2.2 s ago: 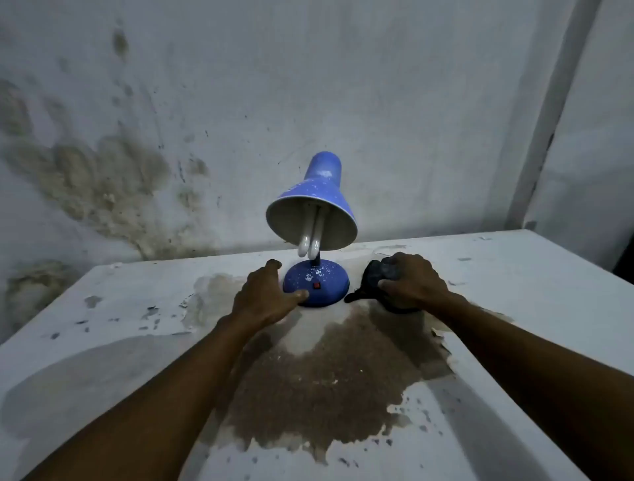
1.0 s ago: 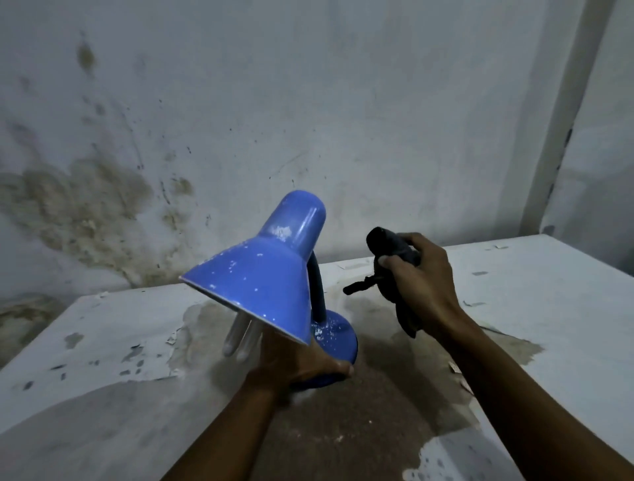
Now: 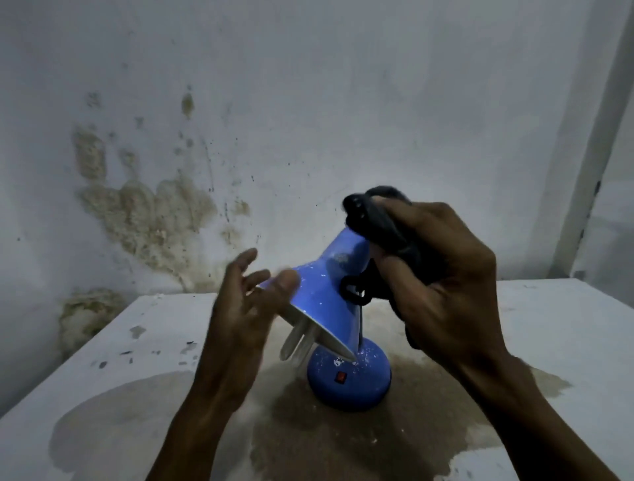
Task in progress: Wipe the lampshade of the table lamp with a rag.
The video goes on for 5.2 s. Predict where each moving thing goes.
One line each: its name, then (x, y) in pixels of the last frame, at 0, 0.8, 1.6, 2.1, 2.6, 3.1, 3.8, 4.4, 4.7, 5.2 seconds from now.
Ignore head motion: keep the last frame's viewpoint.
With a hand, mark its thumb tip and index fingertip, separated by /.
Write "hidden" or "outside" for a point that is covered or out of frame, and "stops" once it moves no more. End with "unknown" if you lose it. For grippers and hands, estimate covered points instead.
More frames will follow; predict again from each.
dark rag with green side: (384, 236) (345, 265) (374, 230) (371, 289) (366, 323) (364, 329) (356, 326) (362, 366) (361, 364) (378, 237)
left hand: (297, 284)/(267, 242) (325, 319)/(281, 262) (324, 300)/(294, 291) (330, 308)/(301, 284) (310, 296)/(293, 274) (306, 302)/(288, 269) (302, 305)/(274, 258) (301, 307)/(273, 258) (295, 304)/(264, 258) (303, 305)/(260, 251)
right hand: (389, 250)/(377, 199) (353, 290)/(320, 259) (374, 231)/(352, 212) (369, 309)/(348, 275) (361, 349)/(341, 306) (364, 346)/(348, 304) (359, 347)/(348, 304) (370, 316)/(343, 319) (352, 314)/(330, 311) (372, 251)/(362, 215)

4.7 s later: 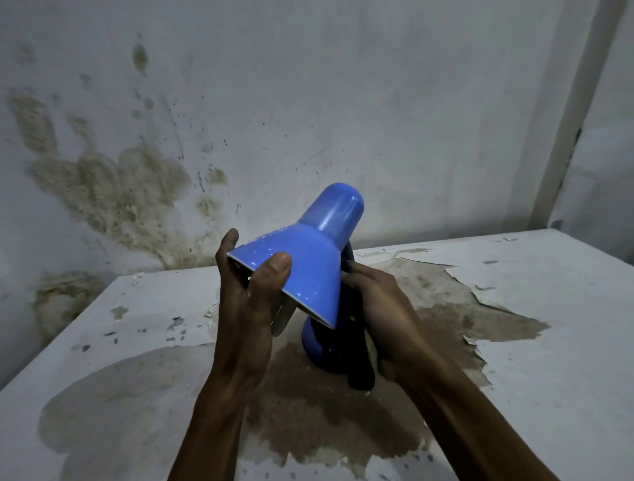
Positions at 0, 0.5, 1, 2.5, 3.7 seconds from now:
blue table lamp: (307, 266) (310, 263) (311, 263) (291, 235) (305, 246)
dark rag with green side: (352, 322) (364, 191) (356, 170) (316, 247) (340, 288)
left hand: (279, 265)/(243, 222) (288, 267)/(238, 216) (294, 264)/(241, 213) (254, 250)/(255, 219) (249, 235)/(260, 218)
right hand: (340, 274)/(318, 273) (358, 206)/(346, 168) (347, 172)/(324, 169) (320, 273)/(282, 246) (349, 319)/(315, 279)

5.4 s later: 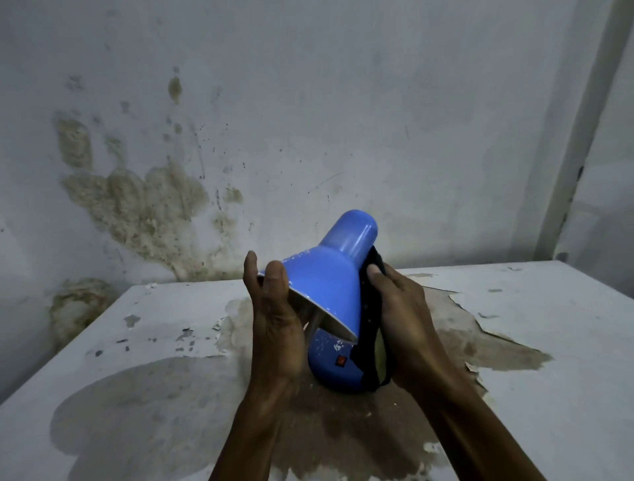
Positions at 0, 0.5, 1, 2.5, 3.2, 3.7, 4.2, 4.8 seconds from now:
blue table lamp: hidden hidden (320, 270) (393, 269) (397, 267) (421, 270) (403, 264) (433, 259)
dark rag with green side: (371, 317) (366, 318) (360, 319) (426, 421) (356, 192) (392, 255) (398, 231) (390, 257)

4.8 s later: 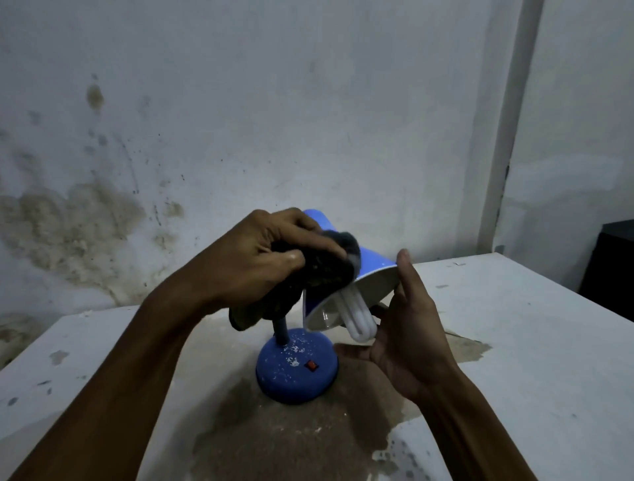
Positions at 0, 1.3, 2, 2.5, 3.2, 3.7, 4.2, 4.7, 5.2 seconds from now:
blue table lamp: (365, 266) (339, 268) (342, 266) (349, 267) (344, 269) (337, 266) (335, 256) (339, 259) (341, 252)
dark rag with green side: (312, 270) (301, 301) (307, 232) (308, 248) (283, 269) (277, 266) (306, 202) (276, 215) (325, 306)
left hand: (293, 254)/(348, 249) (282, 303)/(308, 259) (289, 249)/(300, 211) (294, 270)/(300, 225) (271, 254)/(279, 264) (265, 260)/(278, 269) (290, 198)/(299, 194) (263, 235)/(266, 200) (314, 324)/(317, 278)
right hand: (402, 254)/(352, 269) (400, 246)/(348, 262) (378, 256)/(343, 260) (382, 253)/(345, 249) (383, 257)/(347, 249) (367, 259)/(336, 253) (362, 242)/(344, 237) (369, 247)/(348, 224) (369, 243)/(339, 248)

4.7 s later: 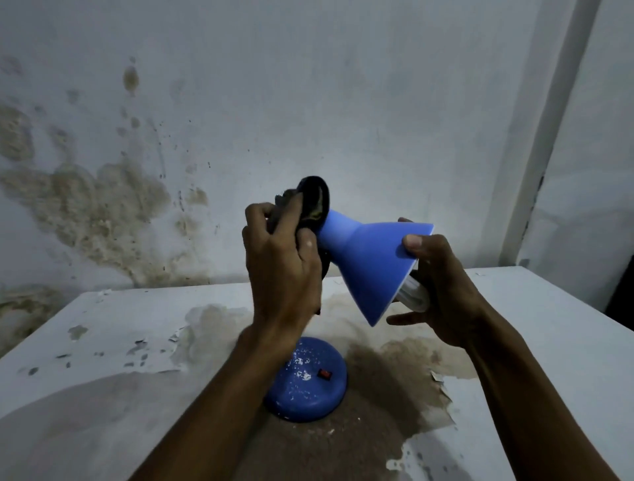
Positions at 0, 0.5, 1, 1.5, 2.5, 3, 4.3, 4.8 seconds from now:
blue table lamp: (369, 260) (370, 253) (366, 257) (380, 252) (376, 253) (331, 228) (374, 254) (374, 257)
dark rag with green side: (309, 210) (354, 307) (357, 332) (361, 315) (372, 325) (399, 246) (317, 232) (309, 258)
left hand: (295, 229)/(299, 194) (342, 325)/(348, 278) (331, 300)/(351, 280) (345, 277)/(358, 268) (357, 277)/(372, 275) (384, 263)/(390, 222) (289, 203)/(307, 209) (306, 269)/(305, 251)
right hand: (408, 251)/(381, 225) (406, 247)/(368, 249) (367, 308)/(409, 215) (388, 287)/(401, 221) (386, 286)/(399, 216) (386, 292)/(405, 212) (385, 299)/(402, 214) (384, 299)/(404, 216)

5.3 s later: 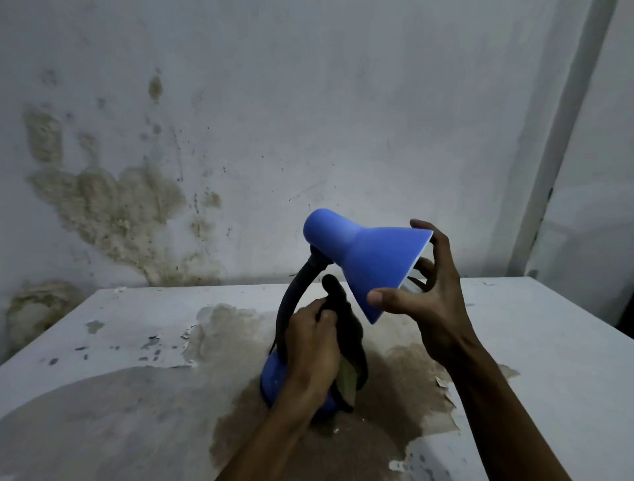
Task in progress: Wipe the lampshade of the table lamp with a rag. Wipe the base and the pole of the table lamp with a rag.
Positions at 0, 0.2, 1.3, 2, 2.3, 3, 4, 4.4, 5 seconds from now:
blue table lamp: (371, 258) (373, 259) (367, 258) (359, 267) (353, 271) (363, 265) (361, 262) (358, 256) (355, 254)
dark rag with green side: (347, 342) (362, 329) (380, 359) (255, 341) (222, 379) (284, 375) (233, 405) (276, 428) (278, 441)
left hand: (331, 311)/(347, 309) (339, 290)/(358, 282) (359, 304)/(379, 308) (239, 302)/(257, 299) (231, 345)/(232, 340) (269, 379)/(286, 356) (292, 368)/(297, 347) (291, 375)/(316, 366) (297, 385)/(322, 370)
right hand: (374, 304)/(406, 222) (376, 305)/(407, 223) (367, 294)/(403, 229) (350, 313)/(408, 224) (372, 364)/(400, 271) (296, 418)/(320, 339) (293, 418)/(322, 343) (296, 419)/(323, 344) (300, 414)/(322, 344)

